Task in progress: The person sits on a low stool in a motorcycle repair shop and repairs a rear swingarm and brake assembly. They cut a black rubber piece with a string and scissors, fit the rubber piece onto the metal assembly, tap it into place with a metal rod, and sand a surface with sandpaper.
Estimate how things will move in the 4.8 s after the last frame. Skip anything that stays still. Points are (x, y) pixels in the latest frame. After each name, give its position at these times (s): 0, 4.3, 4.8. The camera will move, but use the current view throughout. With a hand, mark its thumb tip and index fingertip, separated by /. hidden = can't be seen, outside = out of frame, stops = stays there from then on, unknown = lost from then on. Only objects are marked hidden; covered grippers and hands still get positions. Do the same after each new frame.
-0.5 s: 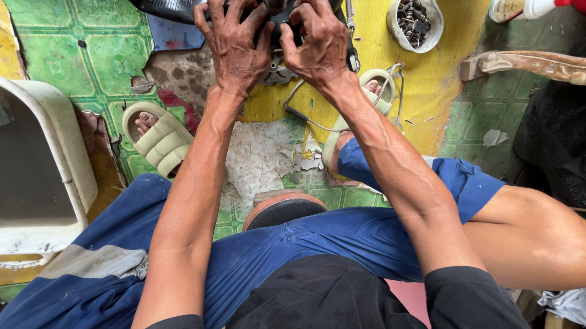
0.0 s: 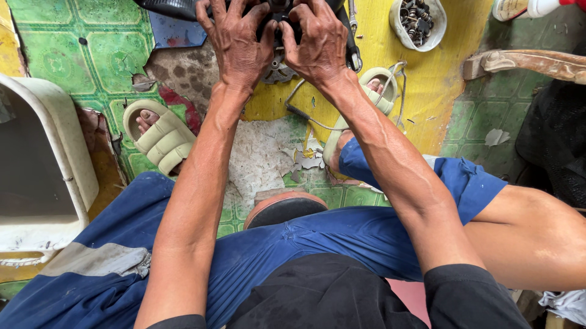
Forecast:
black rubber inner tube: (183, 9) (249, 21) (186, 6)
left hand: (269, 25)/(268, 10) outside/(215, 6) (252, 21)/outside
right hand: (285, 25)/(295, 17) (292, 13)/(305, 12) (287, 13)/(305, 10)

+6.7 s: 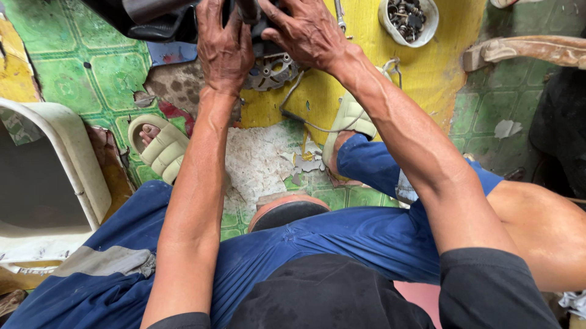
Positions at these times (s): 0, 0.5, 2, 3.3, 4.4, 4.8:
black rubber inner tube: (185, 27) (180, 25) (164, 38) (185, 34) (192, 37) (200, 31)
left hand: (244, 26)/outside (238, 19)/outside (244, 34)/(236, 9) (246, 33)/(246, 22) (260, 37)/(250, 22) (258, 34)/(250, 24)

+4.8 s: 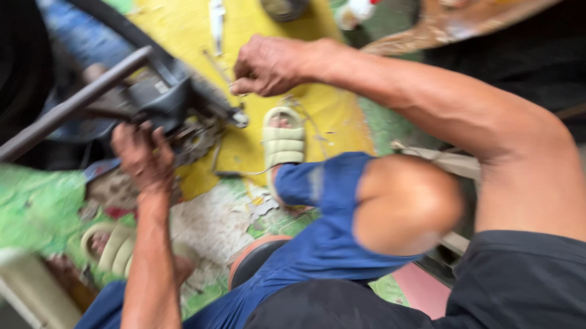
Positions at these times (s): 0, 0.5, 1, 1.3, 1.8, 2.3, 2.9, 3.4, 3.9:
black rubber inner tube: (105, 142) (127, 124) (131, 116) (140, 111) (153, 109) (157, 108) (163, 108) (102, 148) (100, 149)
left hand: (158, 124)/(147, 120) (160, 129)/(153, 123) (153, 133)/(149, 127) stops
right hand: (236, 92)/(243, 84) (399, 136)/(401, 141) (361, 173)/(367, 164) (349, 166)/(355, 161) (424, 179)/(426, 179) (470, 214)/(466, 215) (444, 178)/(448, 169) (439, 173)/(442, 165) (436, 172)/(439, 166)

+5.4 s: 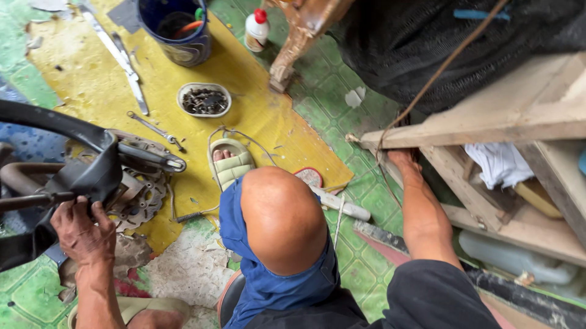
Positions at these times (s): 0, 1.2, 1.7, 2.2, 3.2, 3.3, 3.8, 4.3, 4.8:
black rubber inner tube: (44, 224) (83, 177) (47, 231) (55, 229) (55, 230) (54, 231) (66, 223) (72, 218) (61, 227)
worn grey metal plate: hidden (354, 135) (245, 85) (164, 169) (121, 175) (116, 177) (99, 189) stops
left hand: (95, 202)/(86, 198) (94, 206)/(88, 205) (97, 196)/(84, 192) (105, 196)/(87, 190) (106, 200)/(83, 190) (106, 202)/(82, 191) (121, 200)/(92, 191) (123, 202)/(98, 187) (117, 204)/(97, 192)
right hand: (389, 144)/(393, 138) (354, 145)/(364, 138) (267, 88)/(258, 69) (192, 160)/(179, 169) (122, 171)/(119, 160) (114, 174)/(110, 163) (94, 188)/(92, 176) (92, 188)/(109, 178) (94, 188)/(104, 168)

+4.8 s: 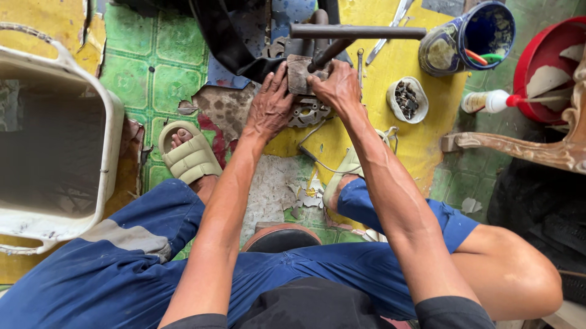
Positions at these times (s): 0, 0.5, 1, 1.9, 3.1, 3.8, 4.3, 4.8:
old clothes iron with cord: (349, 84) (349, 84) (349, 84) (349, 84) (383, 90) (366, 86) (462, 92) (483, 134)
left hand: (301, 99)/(303, 78) (291, 93)/(289, 71) (314, 105)/(306, 70) (302, 112)/(309, 76) (302, 111)/(318, 75) (300, 112)/(314, 87) (299, 107)/(319, 72) (296, 109)/(313, 74)
right hand: (309, 75)/(321, 68) (310, 77)/(317, 65) (311, 75)/(334, 64) (327, 68)/(328, 63) (396, 107)/(400, 90) (378, 93)/(381, 77) (435, 108)/(443, 92) (457, 149)/(462, 143)

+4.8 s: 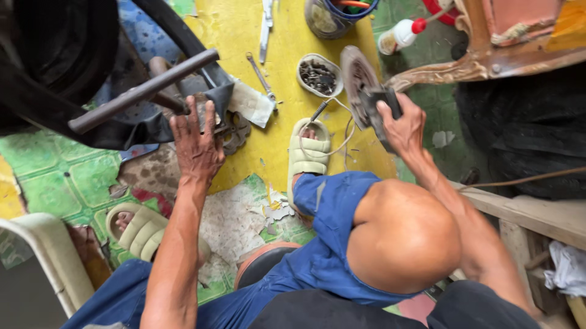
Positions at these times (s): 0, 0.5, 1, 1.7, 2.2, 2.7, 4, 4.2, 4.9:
old clothes iron with cord: (368, 96) (379, 126) (350, 141) stops
yellow and white foil sheet: (252, 102) (252, 102) (252, 102) (258, 93) (221, 121) (212, 126) (189, 114) (191, 116) (185, 113)
left hand: (216, 141)/(209, 104) (217, 142)/(211, 101) (217, 140)/(215, 102) (218, 137)/(215, 99) (218, 132)/(212, 97) (220, 134)/(214, 98) (225, 137)/(213, 101) stops
right hand: (380, 105)/(384, 96) (387, 132)/(393, 127) (289, 103)/(292, 82) (295, 73)/(295, 70) (266, 115)/(258, 111) (259, 110)/(254, 102) (227, 120)/(208, 104) (234, 118)/(211, 102) (217, 124)/(201, 110)

